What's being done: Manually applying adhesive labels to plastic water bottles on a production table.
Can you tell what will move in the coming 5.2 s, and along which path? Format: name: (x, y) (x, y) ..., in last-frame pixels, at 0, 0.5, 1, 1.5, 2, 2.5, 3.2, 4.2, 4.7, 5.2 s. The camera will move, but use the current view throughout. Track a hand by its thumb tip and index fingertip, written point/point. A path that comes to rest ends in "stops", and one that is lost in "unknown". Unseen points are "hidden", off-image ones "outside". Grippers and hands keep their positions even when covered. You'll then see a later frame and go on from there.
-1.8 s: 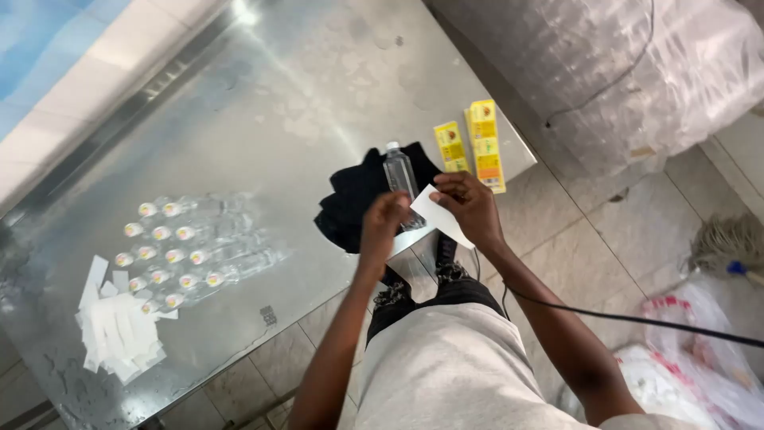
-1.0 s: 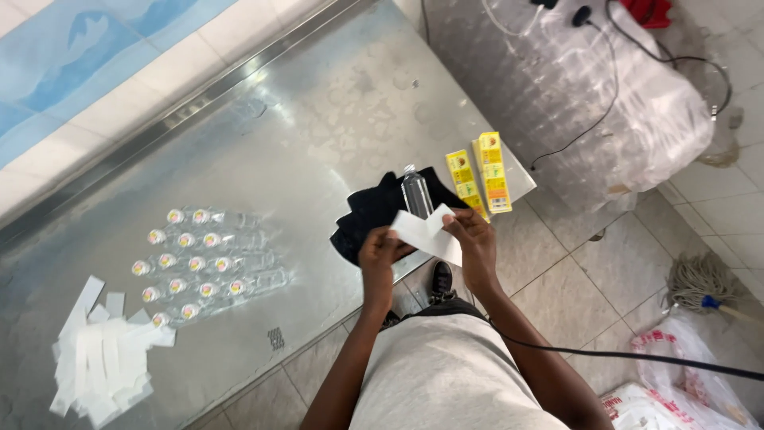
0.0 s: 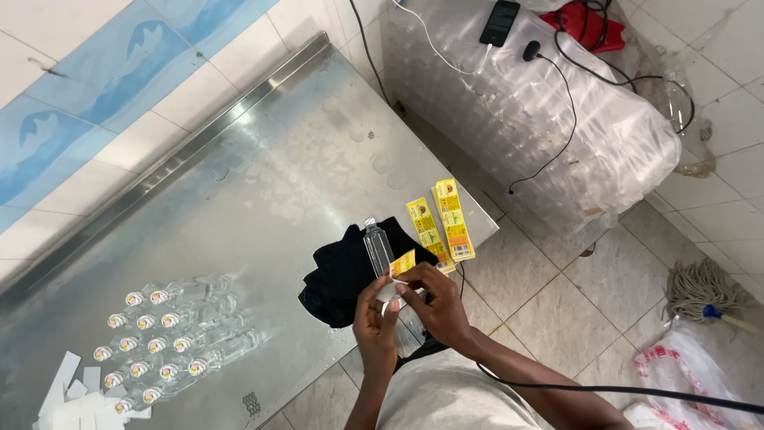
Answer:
clear plastic water bottle: (380, 251) (380, 251) (380, 251) (380, 251) (380, 251) (380, 251) (380, 251) (380, 251) (380, 251) (366, 263)
yellow adhesive label: (402, 265) (412, 294) (405, 299) (371, 295) (346, 340) (294, 354) (380, 306) (390, 284) (390, 283) (396, 288)
white backing paper strip: (389, 294) (384, 289) (379, 285) (257, 429) outside outside hidden hidden hidden hidden
left hand: (396, 303)/(384, 279) (379, 296)/(386, 287) (360, 291)/(375, 283) outside outside (278, 376)/(308, 353) (364, 314)/(362, 304) (378, 288)/(373, 289) (382, 286)/(377, 288) (357, 304)/(334, 289)
right hand: (397, 288)/(397, 280) (385, 306)/(378, 298) (386, 297)/(375, 287) (398, 281)/(393, 268) (369, 326)/(364, 318) (321, 387)/(310, 393) (403, 337)/(396, 317) (403, 277)/(410, 275) (401, 277)/(412, 272) (396, 304)/(410, 266)

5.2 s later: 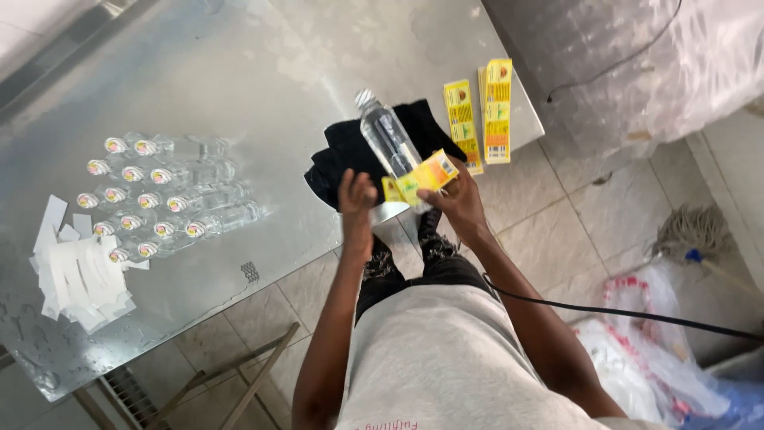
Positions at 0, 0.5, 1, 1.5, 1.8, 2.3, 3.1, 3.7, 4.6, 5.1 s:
clear plastic water bottle: (390, 146) (358, 194) (314, 240) (229, 319) (212, 418) outside hidden hidden hidden hidden
clear plastic water bottle: (148, 245) (148, 245) (148, 245) (148, 245) (148, 245) (148, 245) (148, 245) (162, 275) (384, 156) (398, 145)
yellow adhesive label: (420, 179) (403, 209) (348, 273) (219, 361) outside outside hidden hidden hidden hidden
yellow adhesive label: hidden hidden hidden hidden hidden hidden hidden hidden (457, 130) (501, 174)
left hand: (373, 189)/(347, 170) (370, 170)/(328, 169) (336, 243)/(262, 211) (250, 356)/(197, 361) (245, 412)/(212, 411) outside (191, 324)/(169, 332) (188, 263)/(141, 270) (393, 138)/(373, 130) (407, 124)/(374, 113)
right hand: (418, 195)/(438, 157) (389, 227)/(393, 176) (355, 280)/(336, 219) (221, 366)/(221, 323) outside/(183, 429) (256, 396)/(230, 370) (312, 346)/(303, 323) (427, 305)/(434, 285) (480, 183)/(466, 168) (516, 184)/(516, 177)

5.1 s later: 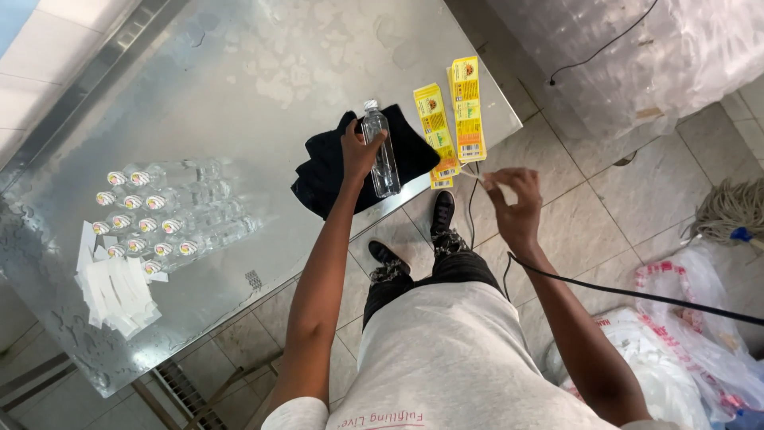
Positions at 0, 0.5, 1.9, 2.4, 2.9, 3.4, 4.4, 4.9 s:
yellow adhesive label: (470, 174) (408, 225) (347, 213) (340, 192) (283, 238) (312, 235) (374, 191) (384, 177)
white backing paper strip: hidden (406, 227) (344, 239) (310, 220) (273, 269) (112, 295) hidden hidden
left hand: (383, 130)/(354, 121) (384, 194)/(385, 175) (329, 188)/(318, 166) (308, 216)/(315, 197) (241, 292)/(246, 286) (121, 322)/(140, 314) (356, 198)/(359, 193) (370, 179)/(364, 179)
right hand: (488, 183)/(486, 177) (397, 196)/(404, 168) (351, 192)/(354, 183) (314, 218)/(311, 211) (299, 221)/(295, 214) (324, 230)/(320, 222) (392, 214)/(390, 202) (396, 179)/(405, 175)

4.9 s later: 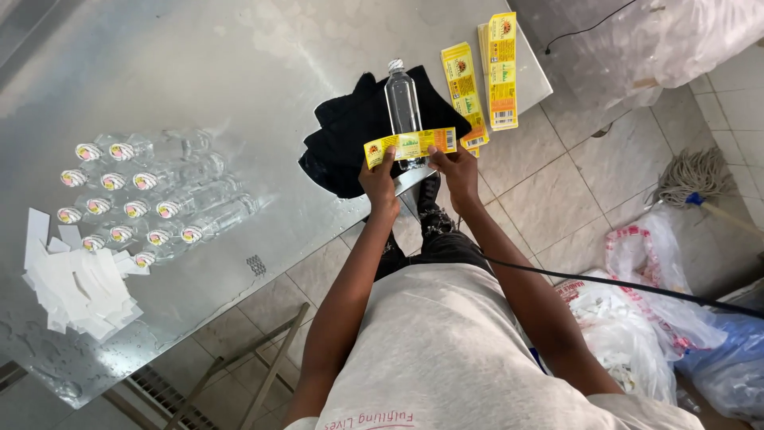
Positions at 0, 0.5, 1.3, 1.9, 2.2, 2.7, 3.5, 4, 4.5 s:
clear plastic water bottle: (403, 111) (403, 111) (387, 126) (367, 164) (387, 174) (385, 215) outside outside hidden
yellow adhesive label: (411, 145) (408, 149) (425, 159) (418, 173) (423, 208) (329, 248) outside hidden hidden
left hand: (395, 147)/(384, 148) (395, 148)/(384, 151) (373, 160)/(341, 134) (383, 145)/(340, 139) (430, 170)/(371, 138) (373, 259)/(334, 256) (294, 413)/(272, 416) outside (247, 422)/(239, 415)
right hand: (428, 146)/(433, 143) (424, 146)/(430, 147) (418, 187)/(441, 141) (397, 193)/(395, 144) (413, 212)/(405, 154) (354, 260)/(356, 204) outside (317, 339)/(306, 320) (281, 408)/(250, 397)

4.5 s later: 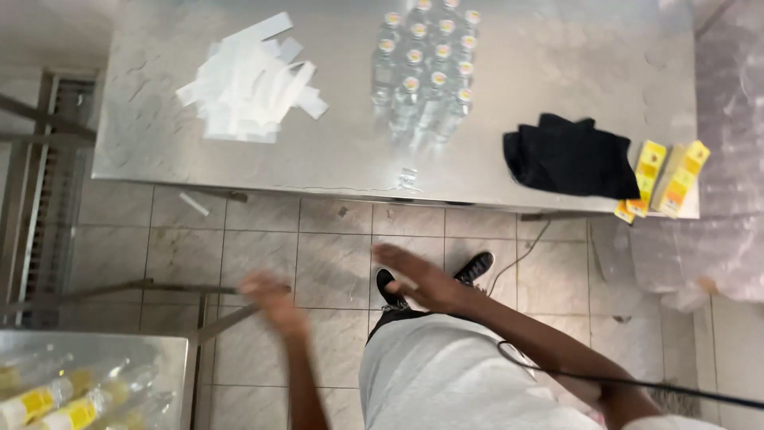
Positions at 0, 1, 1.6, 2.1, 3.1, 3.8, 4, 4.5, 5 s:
clear plastic water bottle: (452, 118) (452, 118) (438, 122) (564, 147) (615, 159) (619, 146) stops
yellow adhesive label: hidden (647, 175) (647, 175) (647, 175) (712, 197) (648, 139) (648, 138) (633, 120) (668, 136)
white backing paper strip: hidden hidden hidden hidden (716, 196) (658, 131) (658, 137) (671, 156) (674, 169)
left hand: (255, 311)/(260, 296) (562, 188)/(537, 156) (439, 124)/(409, 119) (560, 141)/(536, 120) (619, 148)/(598, 138) (648, 127)/(648, 129) (651, 132)/(650, 138) (622, 91)/(619, 94) (662, 113)/(649, 100)
right hand: (394, 283)/(377, 251) (583, 165)/(543, 152) (643, 218)/(640, 209) (643, 220)/(635, 213) (760, 196)/(752, 191) (657, 131)/(673, 118) (663, 133)/(666, 126) (677, 178)/(671, 183) (716, 127)/(702, 128)

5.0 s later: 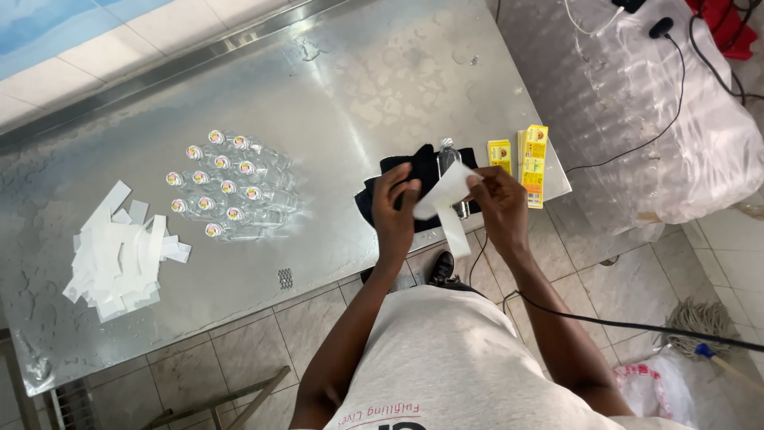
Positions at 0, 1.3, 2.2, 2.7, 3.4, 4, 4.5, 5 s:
yellow adhesive label: (444, 192) (391, 211) (409, 232) (456, 214) (456, 211) (456, 207) (453, 210) (450, 207)
white backing paper strip: (454, 231) (158, 269) hidden hidden hidden hidden hidden hidden
left hand: (418, 185)/(410, 169) (130, 300)/(139, 299) (395, 225)/(397, 223) (449, 219)/(447, 217) (448, 216)/(442, 212) stops
right hand: (466, 181)/(465, 177) (404, 215)/(404, 203) (442, 248)/(432, 244) (485, 227)/(476, 226) (481, 210)/(483, 214) (479, 201)/(482, 206) (475, 206)/(480, 210) (462, 204)/(481, 203)

